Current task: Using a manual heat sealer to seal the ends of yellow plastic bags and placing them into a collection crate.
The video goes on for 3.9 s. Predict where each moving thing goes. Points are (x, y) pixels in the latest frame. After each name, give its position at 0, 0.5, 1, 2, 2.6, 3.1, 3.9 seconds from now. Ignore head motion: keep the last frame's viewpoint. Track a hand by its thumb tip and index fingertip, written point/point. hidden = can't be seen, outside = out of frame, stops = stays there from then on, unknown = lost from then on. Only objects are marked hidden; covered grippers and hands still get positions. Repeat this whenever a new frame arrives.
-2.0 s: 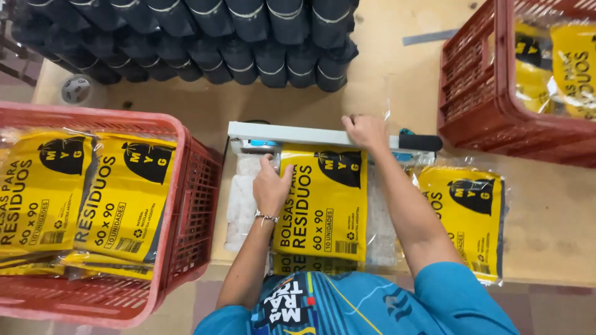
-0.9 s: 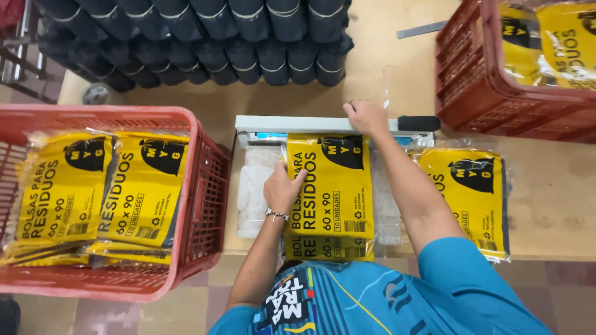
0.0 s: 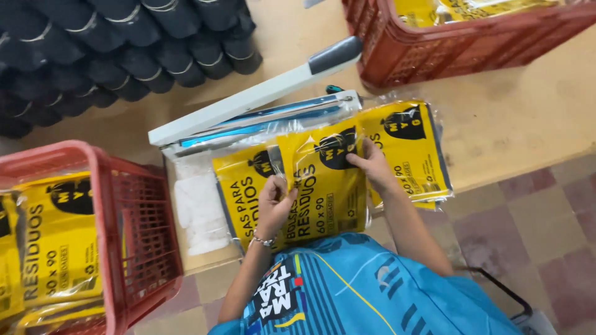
heat sealer lever arm: (259, 94) (259, 94) (259, 94) (254, 94) (256, 112) (266, 111) (251, 107)
yellow garbage bag packet: (322, 181) (395, 153) (391, 147) stops
yellow garbage bag packet: (244, 194) (269, 192) (267, 192) (271, 172) (272, 175) (261, 175) (261, 175)
yellow garbage bag packet: (58, 237) (58, 237) (58, 237) (58, 237) (58, 237) (58, 237) (75, 234)
left hand: (294, 188)/(283, 195) (224, 188)/(203, 184) (210, 167)/(209, 169) (209, 137)/(210, 147) (206, 141)/(204, 145) (154, 215)/(155, 218) (27, 221)/(28, 219)
right hand: (338, 157)/(362, 136) (380, 130)/(387, 118) (287, 131)/(289, 129) (252, 65)/(259, 65) (264, 90)/(275, 93) (269, 88)/(281, 96) (265, 88)/(273, 94)

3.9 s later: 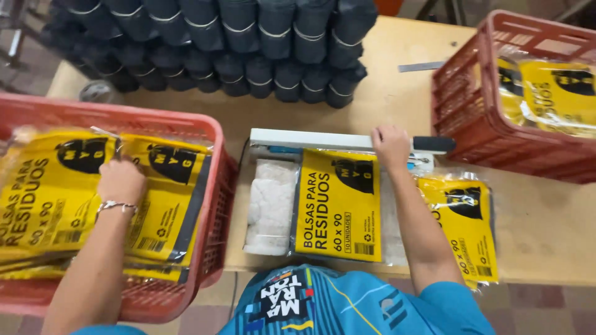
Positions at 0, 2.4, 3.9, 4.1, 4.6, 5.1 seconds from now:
heat sealer lever arm: (352, 140) (375, 131) stops
yellow garbage bag packet: (160, 197) (364, 235) (344, 208) (344, 205) stops
left hand: (131, 171)/(128, 169) (307, 219)/(290, 227) (297, 165)/(291, 165) (293, 158)/(286, 158) (308, 156)/(298, 161) (301, 153)/(296, 156)
right hand: (375, 130)/(377, 137) (425, 226)/(418, 214) (383, 158)/(384, 159) (387, 157)/(388, 158) (388, 157)/(393, 159) (379, 117)/(386, 124)

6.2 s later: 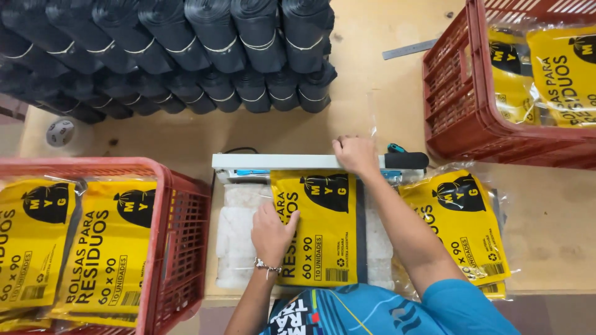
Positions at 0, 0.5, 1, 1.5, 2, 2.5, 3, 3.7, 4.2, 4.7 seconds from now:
heat sealer lever arm: (319, 161) (323, 160) (333, 162) (341, 162) stops
yellow garbage bag packet: (318, 227) (323, 231) (327, 238) (372, 247) (510, 251) (517, 252) outside outside (556, 137) (556, 137)
stack of yellow packets: (489, 288) (489, 288) (489, 288) (489, 288) (501, 265) (512, 242) outside (556, 88) hidden hidden
left hand: (300, 211)/(276, 208) (306, 208)/(278, 208) (304, 223)/(281, 220) (331, 233)/(329, 246) (444, 235)/(427, 216) (500, 256)/(453, 231) (531, 246)/(515, 222) (558, 317)/(539, 287) (146, 307)/(131, 303) (83, 249)/(66, 231)
right hand: (333, 142)/(339, 147) (331, 143)/(342, 148) (337, 144)/(339, 146) (382, 229)/(403, 209) (496, 242)/(521, 238) (507, 258)/(499, 254) outside (558, 84)/(556, 80) unknown

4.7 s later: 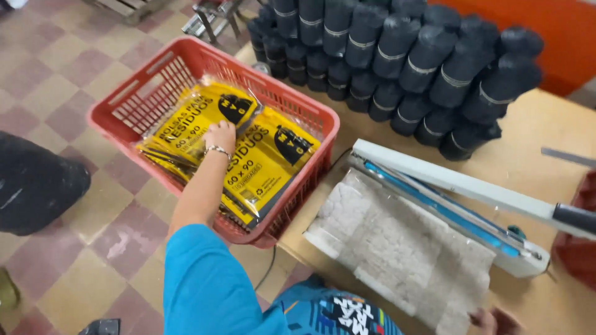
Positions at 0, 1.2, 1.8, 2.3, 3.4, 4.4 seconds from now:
heat sealer lever arm: (480, 189) (480, 189) (480, 189) (480, 189) (457, 201) (447, 205)
yellow garbage bag packet: (203, 119) (393, 247) (395, 254) (395, 253) (400, 250) (400, 249)
left hand: (230, 144)/(228, 126) (426, 299)/(431, 274) (409, 249)/(403, 220) (387, 188)/(381, 185) (383, 183)/(379, 182) (256, 126)/(245, 124)
right hand: (474, 307)/(482, 307) (445, 251)/(439, 240) (480, 245)/(479, 243) (485, 240)/(494, 241) (466, 181)/(475, 198) (462, 183)/(463, 198)

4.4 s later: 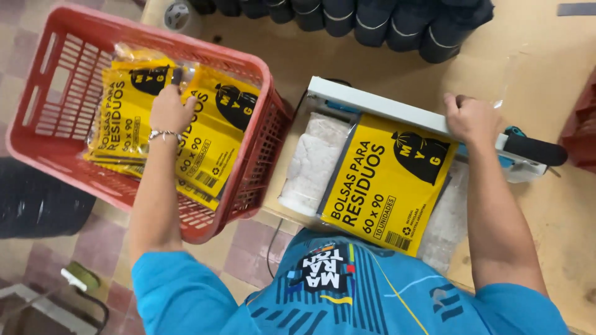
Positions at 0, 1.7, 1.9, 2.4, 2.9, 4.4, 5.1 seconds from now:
heat sealer lever arm: (436, 122) (463, 106) (463, 106) (463, 106) (463, 106) (454, 109) (426, 116)
yellow garbage bag packet: (388, 184) (403, 184) (473, 222) (545, 253) stops
yellow garbage bag packet: (135, 107) (156, 127) (244, 197) (406, 206) (389, 175) (392, 179) (388, 183)
left hand: (192, 96)/(181, 97) (101, 177)/(102, 198) (196, 196)/(185, 210) (373, 190)/(373, 184) (358, 126)/(354, 127) (350, 126)/(356, 114) (342, 179)/(327, 171)
right hand: (448, 93)/(454, 108) (463, 188)/(472, 193) (544, 236)/(556, 241) (499, 254)/(516, 205) (457, 170)/(465, 163) (456, 83)/(469, 95) (445, 97)/(451, 108)

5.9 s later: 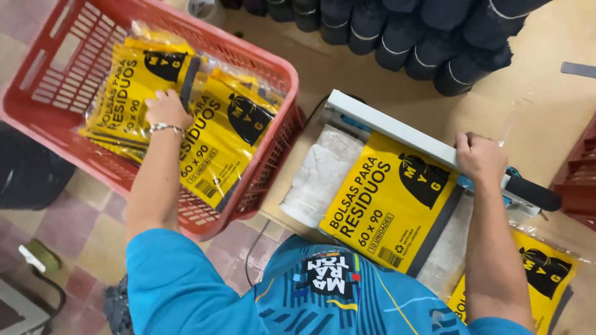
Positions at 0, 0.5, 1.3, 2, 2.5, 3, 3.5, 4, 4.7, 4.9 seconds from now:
heat sealer lever arm: (442, 151) (450, 149) (481, 142) (481, 142) (481, 142) (481, 142) (481, 142) (463, 139) (440, 141) (444, 142)
yellow garbage bag packet: (393, 203) (393, 203) (389, 194) (513, 281) (546, 295) stops
yellow garbage bag packet: (144, 88) (211, 120) (213, 120) (306, 178) (398, 237) (394, 217) (399, 199) (395, 200) (401, 200) (401, 200)
left hand: (192, 119)/(169, 97) (220, 114)/(204, 112) (202, 86)/(195, 87) unknown
right hand: (462, 133)/(461, 147) (470, 130)/(474, 139) (427, 201)/(442, 203) (564, 304)/(594, 307) (451, 287)/(509, 235) (475, 204)/(466, 202) (477, 171)/(485, 181) (486, 122)/(492, 134) (469, 133)/(469, 143) (473, 133)/(468, 143)

